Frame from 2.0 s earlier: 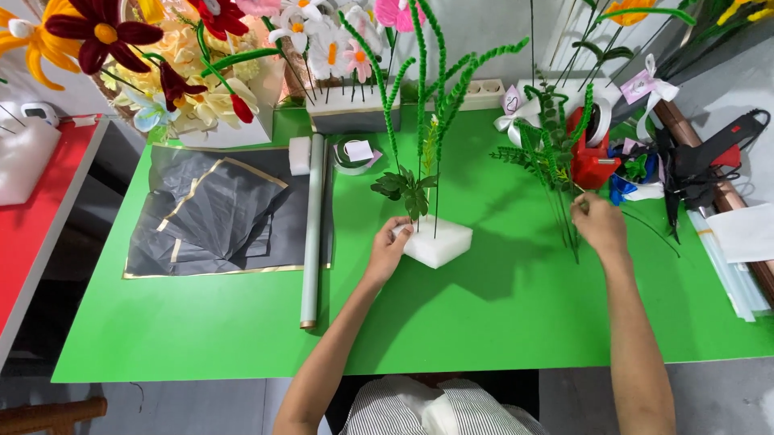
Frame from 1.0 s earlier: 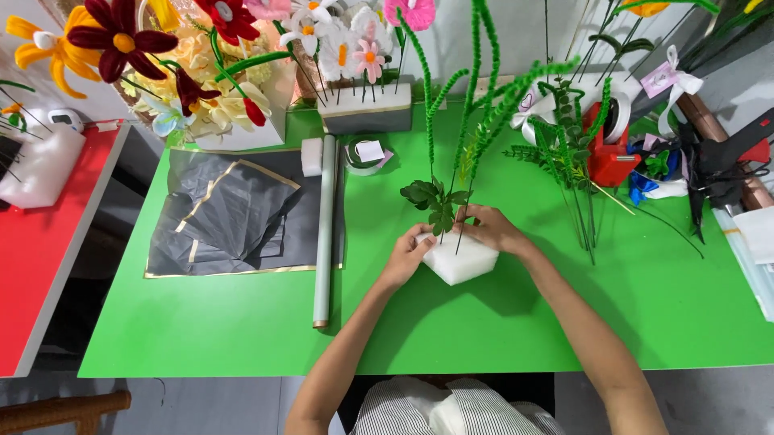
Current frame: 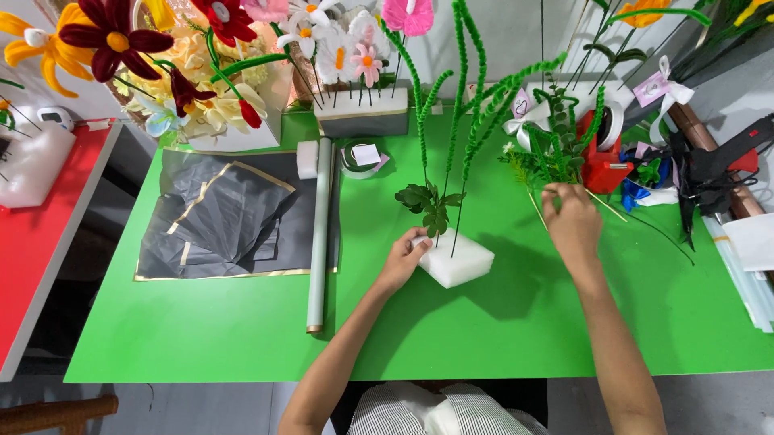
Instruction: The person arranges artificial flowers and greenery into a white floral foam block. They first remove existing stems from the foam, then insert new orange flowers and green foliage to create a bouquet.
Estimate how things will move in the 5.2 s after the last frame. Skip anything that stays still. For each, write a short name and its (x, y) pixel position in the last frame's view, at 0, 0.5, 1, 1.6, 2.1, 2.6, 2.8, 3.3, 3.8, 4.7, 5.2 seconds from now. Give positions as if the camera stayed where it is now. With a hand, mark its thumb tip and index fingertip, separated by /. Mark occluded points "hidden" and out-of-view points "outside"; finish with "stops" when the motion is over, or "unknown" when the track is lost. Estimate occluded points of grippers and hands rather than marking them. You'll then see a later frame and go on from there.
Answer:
white foam block: (456, 259) (434, 248) (436, 244) (440, 245) (436, 254) (445, 248) (445, 249) (451, 254) (450, 267) (446, 256) (443, 253)
green pipe-cleaner stem: (479, 127) (461, 131) (513, 117) (524, 142) hidden hidden hidden hidden hidden hidden hidden
green pipe-cleaner stem: (460, 106) (460, 106) (460, 106) (460, 106) (462, 108) (542, 91) (522, 132) hidden hidden hidden hidden
green pipe-cleaner stem: (421, 115) (421, 115) (421, 115) (421, 115) (421, 115) (421, 115) (421, 115) (421, 115) (415, 129) (576, 115) (550, 150)
left hand: (430, 242)/(433, 234) (419, 234)/(417, 223) (419, 234)/(417, 223) (420, 234)/(418, 222) (427, 237)/(426, 224) (424, 235)/(425, 225) (424, 236)/(424, 226) (427, 239)/(426, 225) (430, 246)/(423, 229) stops
right hand: (543, 195)/(545, 191) (442, 234)/(444, 234) (520, 207)/(516, 208) (528, 210)/(526, 201) (430, 236)/(432, 233) (497, 192)/(496, 193) (532, 206)/(532, 206) (479, 214)/(474, 210) (425, 240)/(443, 235) (542, 222)/(543, 221) (550, 211)/(550, 211)

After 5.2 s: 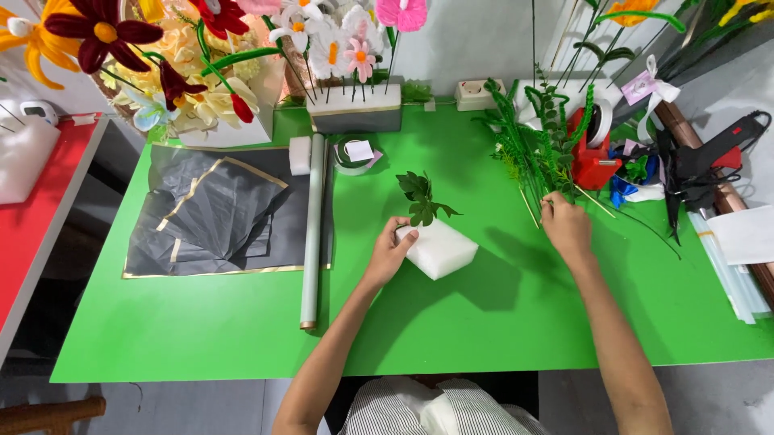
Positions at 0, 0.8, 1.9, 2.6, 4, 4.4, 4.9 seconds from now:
white foam block: (439, 249) (429, 243) (422, 225) (425, 222) (424, 213) (422, 213) (428, 215)
dark green leaf sprig: (423, 199) (432, 198) (492, 188) stops
left hand: (418, 233)/(415, 222) (411, 233)/(419, 218) (398, 233)/(404, 213) (409, 232)/(405, 212) (420, 227)/(405, 198) stops
right hand: (543, 207)/(544, 207) (427, 240)/(423, 230) (511, 206)/(513, 199) (523, 210)/(525, 204) (445, 220)/(447, 202) (445, 221)/(448, 200) (453, 228)/(458, 204)

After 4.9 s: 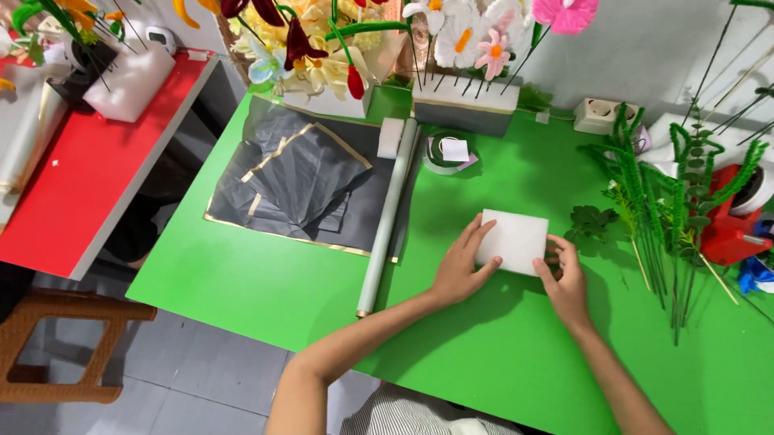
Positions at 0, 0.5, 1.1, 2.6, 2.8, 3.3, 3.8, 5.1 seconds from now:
white foam block: (512, 242) (516, 244) (515, 246) (521, 182) (519, 175) (516, 176) (518, 179) (532, 200)
left hand: (499, 260)/(496, 222) (502, 260)/(499, 222) (498, 265)/(489, 215) (498, 186)/(491, 159) (497, 177)/(490, 152) (491, 176)/(488, 150) (525, 185)/(491, 155) (529, 198)/(516, 189)
right hand: (533, 262)/(546, 237) (539, 264)/(555, 241) (534, 269)/(554, 240) (531, 204)/(547, 182) (529, 197)/(545, 174) (524, 199)/(539, 174) (527, 204)/(547, 175) (750, 136)/(747, 131)

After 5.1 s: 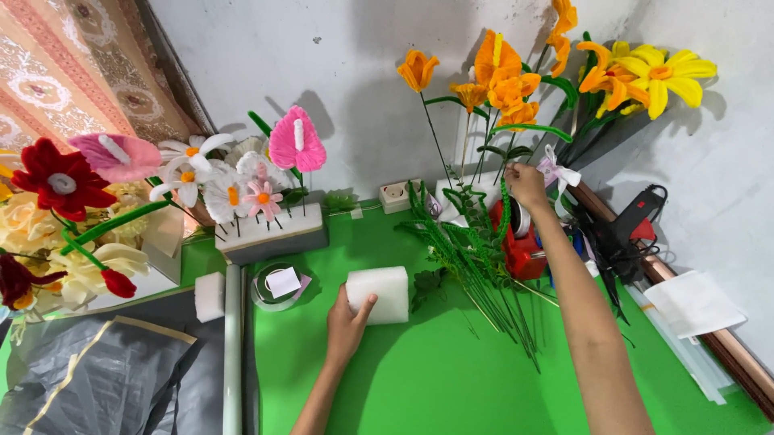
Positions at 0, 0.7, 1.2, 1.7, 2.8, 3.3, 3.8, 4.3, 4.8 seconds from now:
orange pipe-cleaner daisy: (544, 66) (544, 81) (555, 64) (558, 46) (619, 105) (378, 138) (394, 150) (362, 148) (383, 144)
left hand: (373, 296)/(362, 289) (373, 296)/(363, 288) (374, 295)/(363, 289) (379, 292)/(362, 279) (374, 311)/(361, 284) (373, 320)/(355, 283) stops
right hand: (506, 171)/(503, 167) (510, 176)/(515, 189) (511, 167)/(516, 154) (540, 147)/(541, 147) (525, 245)/(523, 246) (373, 274)/(373, 278) (369, 267)/(369, 273) (366, 270)/(369, 273) (370, 265)/(372, 271)

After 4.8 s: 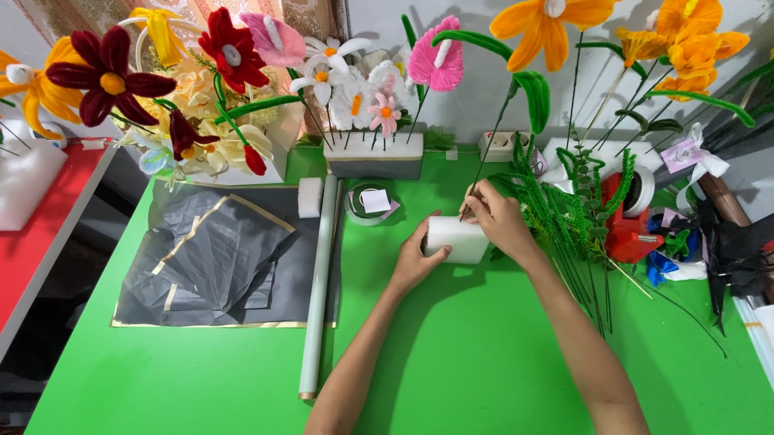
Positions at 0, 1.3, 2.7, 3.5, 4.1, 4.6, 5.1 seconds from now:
orange pipe-cleaner daisy: (520, 73) (490, 137) (421, 186) (503, 127) (575, 59) (520, 65) (502, 79)
left hand: (451, 250)/(440, 212) (422, 215)/(417, 198) (437, 196)/(430, 200) (438, 212)/(413, 196) (450, 241)/(429, 200) stops
right hand: (466, 198)/(465, 204) (458, 271)/(455, 272) (447, 306)/(447, 305) (469, 256)/(465, 255) (482, 192)/(481, 196) (460, 190)/(457, 196) (461, 194)/(460, 200)

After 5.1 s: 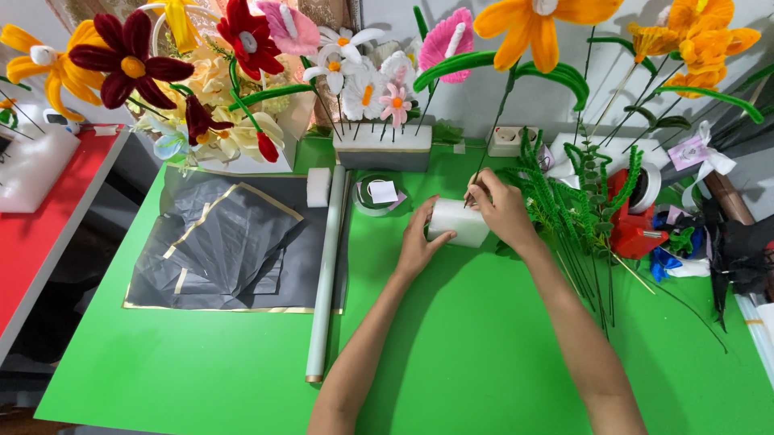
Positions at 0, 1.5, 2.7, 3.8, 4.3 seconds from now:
orange pipe-cleaner daisy: (514, 73) (510, 87) (509, 103) (486, 134) (484, 119)

